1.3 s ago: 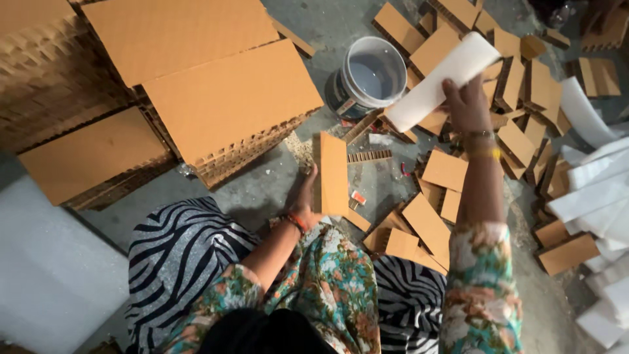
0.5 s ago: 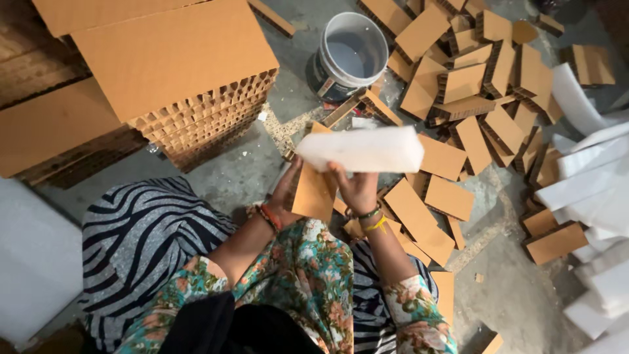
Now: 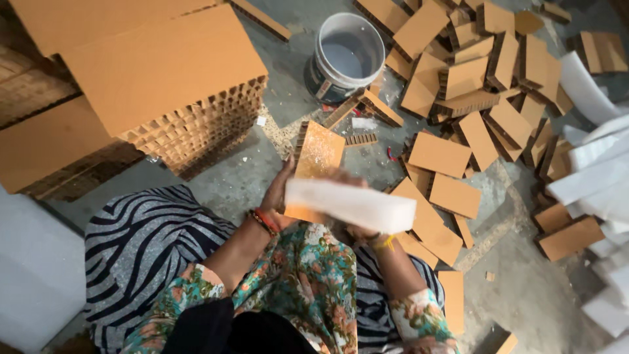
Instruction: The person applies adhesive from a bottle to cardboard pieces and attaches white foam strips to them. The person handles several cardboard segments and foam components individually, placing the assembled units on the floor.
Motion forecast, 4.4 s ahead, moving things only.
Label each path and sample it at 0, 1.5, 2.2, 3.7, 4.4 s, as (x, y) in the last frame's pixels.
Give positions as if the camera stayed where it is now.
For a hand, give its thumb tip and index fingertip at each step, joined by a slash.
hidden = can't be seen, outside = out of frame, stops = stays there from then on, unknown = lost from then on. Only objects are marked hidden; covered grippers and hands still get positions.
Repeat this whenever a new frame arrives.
long white foam block: (351, 206) (361, 176) (362, 155) (367, 162) (367, 162)
honeycomb cardboard piece: (314, 169) (295, 149) (299, 169) hidden hidden
left hand: (291, 158)/(321, 161) (269, 137)/(298, 137) (278, 158)/(301, 157) (326, 232)/(329, 227) (280, 296)/(283, 282)
right hand: (342, 207)/(343, 189) (337, 189)/(341, 175) (347, 170)/(354, 162) (495, 134)/(546, 119) (426, 272)/(455, 253)

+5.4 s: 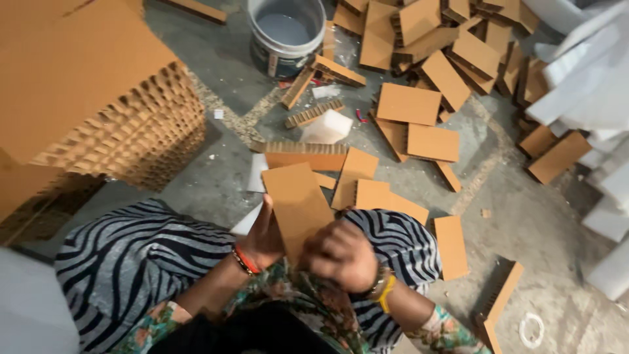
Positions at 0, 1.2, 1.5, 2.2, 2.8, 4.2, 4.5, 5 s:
long white foam block: (326, 129) (340, 5) (385, 40) outside outside (312, 206) (322, 174) (347, 147)
honeycomb cardboard piece: (300, 211) (257, 170) (261, 171) (266, 176) (262, 175) (262, 151) (282, 171) (263, 153)
left hand: (272, 199)/(300, 186) (224, 155)/(260, 146) (228, 158)/(266, 150) (230, 162)/(276, 160) (229, 160)/(266, 156) (228, 139)/(268, 140) (253, 150)/(289, 154) (231, 136)/(267, 134)
right hand: (325, 251)/(319, 246) (343, 9)/outside (366, 46)/(382, 32) outside (304, 1)/outside (291, 217)/(283, 188) (294, 177)/(293, 152) (317, 166)/(312, 144)

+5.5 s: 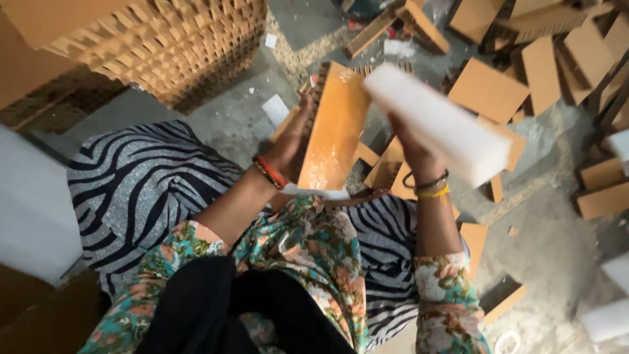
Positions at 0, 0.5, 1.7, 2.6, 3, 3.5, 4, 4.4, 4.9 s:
long white foam block: (437, 124) (398, 152) (433, 111) (388, 133) (361, 146) (361, 146) (361, 146) (327, 151) (384, 143)
honeycomb cardboard piece: (334, 128) (327, 110) (347, 116) (286, 119) (474, 138) outside hidden hidden hidden
honeycomb cardboard piece: (347, 157) (347, 157) (347, 157) (347, 157) (347, 157) (347, 157) (347, 157) (312, 146) (314, 125)
left hand: (303, 96)/(340, 98) (294, 82)/(336, 93) (340, 155)/(339, 99) (220, 137)/(293, 80) (362, 213)/(378, 182) (352, 228)/(361, 216) (289, 193)/(283, 187) (290, 126)/(277, 116) (278, 98)/(315, 92)
right hand: (382, 127)/(391, 104) (363, 166)/(366, 135) (430, 122)/(404, 121) (360, 232)/(413, 147) (462, 214)/(529, 180) outside (438, 120)/(480, 61) (315, 170)/(318, 139) (349, 147)/(360, 132)

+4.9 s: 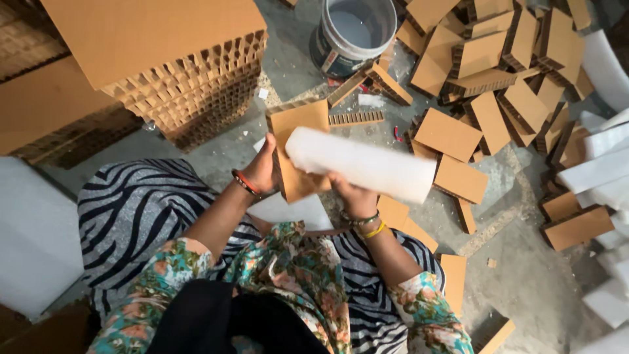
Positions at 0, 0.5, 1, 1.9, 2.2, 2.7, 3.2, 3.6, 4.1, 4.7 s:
long white foam block: (361, 164) (377, 158) (342, 232) (399, 169) (405, 168) (359, 216) (367, 176) (376, 214) (443, 178) (435, 182)
honeycomb cardboard piece: (300, 150) (310, 174) (306, 157) (334, 188) (322, 178) (307, 154) (324, 163) (317, 157) (334, 169) (317, 162)
left hand: (267, 131)/(299, 126) (290, 146)/(317, 155) (279, 131)/(313, 138) (309, 157)/(335, 166) (294, 150)/(321, 161) (276, 129)/(306, 134) (289, 141)/(321, 149) (277, 133)/(311, 135) (287, 143)/(319, 140) (261, 151)/(317, 148)
right hand: (332, 174)/(341, 160) (337, 167)/(344, 158) (312, 241)/(302, 217) (352, 159)/(360, 143) (361, 166)/(368, 149) (332, 216)/(324, 196) (337, 187)/(331, 174) (341, 218)/(332, 202) (412, 186)/(417, 173) (428, 216)/(460, 195)

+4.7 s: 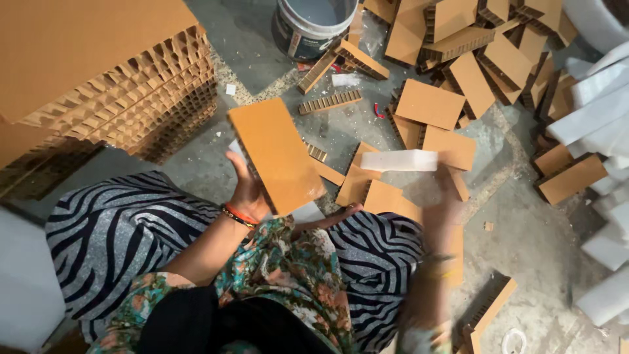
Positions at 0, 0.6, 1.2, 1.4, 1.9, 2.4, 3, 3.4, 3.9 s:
long white foam block: (399, 160) (399, 160) (399, 160) (399, 160) (421, 192) (425, 175) (420, 176) (416, 139) outside
honeycomb cardboard piece: (276, 156) (328, 136) outside hidden hidden hidden hidden hidden hidden
honeycomb cardboard piece: (359, 177) (359, 177) (359, 177) (359, 177) (372, 187) (371, 179) (368, 174) (313, 165) (293, 162)
left hand: (227, 151)/(287, 139) (315, 219)/(318, 182) (313, 201)/(313, 189) (317, 201)/(317, 191) (360, 209)/(347, 188) (363, 188)/(348, 176) (349, 164)/(354, 166) (277, 148)/(327, 157) (266, 149)/(301, 154)
right hand: (409, 193)/(439, 167) (357, 192)/(386, 135) (563, 8)/outside (492, 108)/(531, 78) (399, 197)/(406, 170) (410, 174)/(414, 168) (423, 170)/(404, 163) (434, 122)/(408, 102) (311, 10)/outside

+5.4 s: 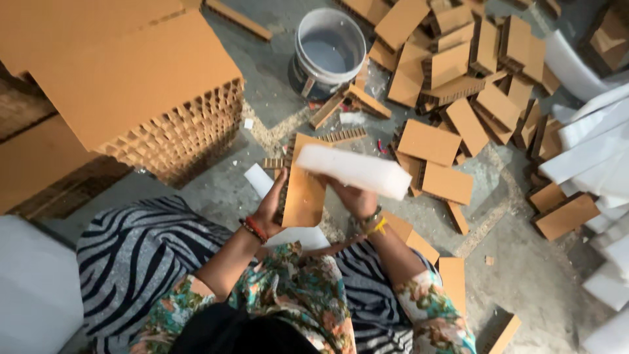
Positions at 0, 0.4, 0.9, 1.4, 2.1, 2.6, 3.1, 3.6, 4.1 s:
long white foam block: (354, 170) (331, 207) (368, 182) (369, 179) (346, 173) (346, 211) (369, 195) (380, 156) (346, 196)
honeycomb cardboard piece: (306, 182) (302, 175) (320, 208) (305, 179) (303, 185) (277, 162) (289, 167) (309, 190) (309, 186)
left hand: (282, 170)/(309, 176) (278, 171)/(308, 179) (302, 187)/(325, 193) (281, 167)/(309, 168) (280, 172)/(309, 176) (249, 154)/(288, 152) (258, 158)/(294, 154) (282, 175)/(313, 177) (283, 175)/(314, 180)
right hand: (328, 176)/(330, 164) (311, 214)/(312, 199) (342, 175)/(344, 163) (340, 184)/(348, 173) (323, 187)/(325, 175) (328, 228)/(317, 206) (344, 218)/(338, 200) (346, 174)/(350, 157) (325, 204)/(330, 184)

